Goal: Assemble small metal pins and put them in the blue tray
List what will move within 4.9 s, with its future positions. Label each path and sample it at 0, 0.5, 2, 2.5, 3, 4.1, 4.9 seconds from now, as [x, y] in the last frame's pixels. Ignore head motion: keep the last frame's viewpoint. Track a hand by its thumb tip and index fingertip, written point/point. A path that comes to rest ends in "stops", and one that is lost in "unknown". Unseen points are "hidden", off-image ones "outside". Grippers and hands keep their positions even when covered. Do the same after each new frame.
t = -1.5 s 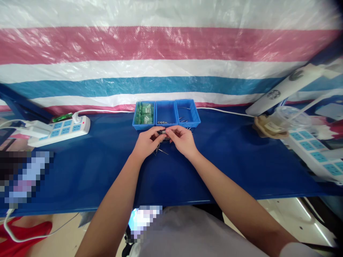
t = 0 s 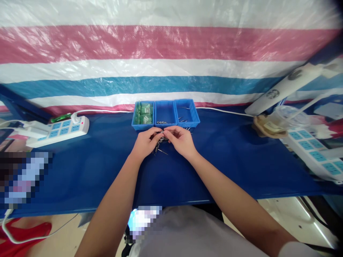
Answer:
small metal pin assembly: [162, 132] [163, 132] [163, 131] [163, 133] [169, 121] [166, 121] hidden
left hand: [162, 134]/[162, 133] [163, 134]/[163, 132] [163, 134]/[165, 129] [162, 133]/[161, 135] [159, 130]/[158, 135] [160, 131]/[156, 139] [157, 130]/[155, 136]
right hand: [164, 131]/[164, 131] [164, 131]/[164, 131] [164, 131]/[168, 129] [163, 133]/[163, 134] [171, 123]/[170, 120] [167, 122]/[166, 123] [169, 137]/[164, 137]

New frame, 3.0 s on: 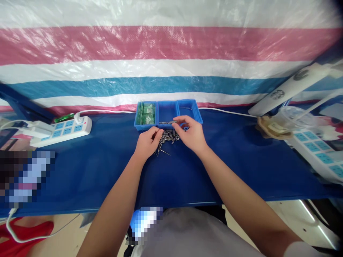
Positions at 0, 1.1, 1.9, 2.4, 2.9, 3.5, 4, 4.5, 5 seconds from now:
left hand: [162, 131]/[160, 136] [162, 132]/[158, 139] [160, 131]/[157, 137] [158, 130]/[156, 137] [154, 128]/[152, 135] [148, 124]/[147, 132] [150, 125]/[149, 133] [162, 134]/[163, 132] [163, 135]/[164, 130]
right hand: [173, 123]/[173, 120] [170, 123]/[169, 124] [171, 137]/[166, 138] unknown

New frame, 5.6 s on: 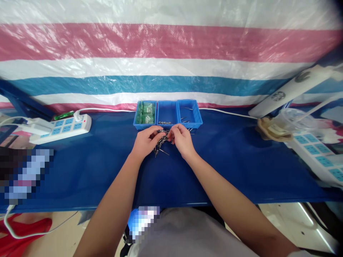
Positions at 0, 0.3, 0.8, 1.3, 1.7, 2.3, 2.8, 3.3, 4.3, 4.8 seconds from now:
right hand: [172, 126]/[171, 132] [165, 128]/[165, 127] [166, 126]/[167, 128] [166, 127]/[166, 128] stops

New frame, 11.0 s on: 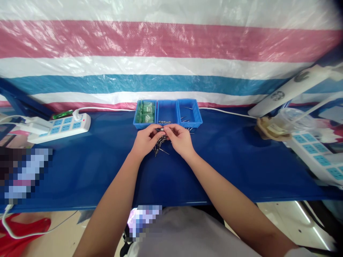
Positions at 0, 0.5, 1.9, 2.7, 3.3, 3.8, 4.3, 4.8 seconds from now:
small metal pin assembly: [162, 129] [163, 129] [164, 128] [176, 121] [177, 121] [175, 122] [175, 122] [165, 127]
left hand: [163, 133]/[162, 129] [163, 132]/[162, 131] [161, 131]/[161, 128] [155, 126]/[153, 123] [156, 125]/[152, 124] [156, 124]/[152, 123] [156, 124]/[152, 122] [163, 131]/[163, 125]
right hand: [164, 127]/[163, 128] [164, 127]/[163, 129] [168, 125]/[166, 126] [178, 119]/[178, 122] [178, 119]/[178, 122] [177, 120]/[176, 122] [177, 120]/[176, 122] [169, 124]/[167, 126]

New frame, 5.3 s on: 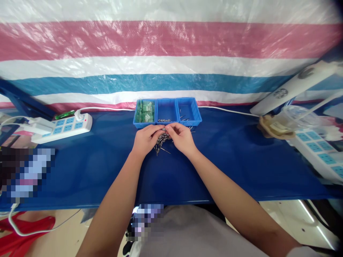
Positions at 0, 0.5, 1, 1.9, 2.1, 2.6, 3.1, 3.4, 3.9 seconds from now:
small metal pin assembly: [164, 128] [164, 128] [163, 128] [162, 128] [162, 128] [161, 128] [173, 119] [175, 117] [174, 122]
left hand: [163, 131]/[164, 128] [163, 131]/[164, 128] [163, 132]/[163, 127] [161, 130]/[161, 130] [164, 131]/[162, 127] [162, 131]/[161, 132] [162, 129]/[163, 124] [160, 126]/[163, 120] [161, 129]/[163, 130]
right hand: [166, 126]/[165, 129] [165, 126]/[165, 128] [165, 126]/[164, 128] [163, 129]/[163, 127] [165, 127]/[164, 126] [163, 130]/[161, 128] [173, 123]/[172, 119] [175, 119]/[173, 115] [175, 124]/[172, 120]

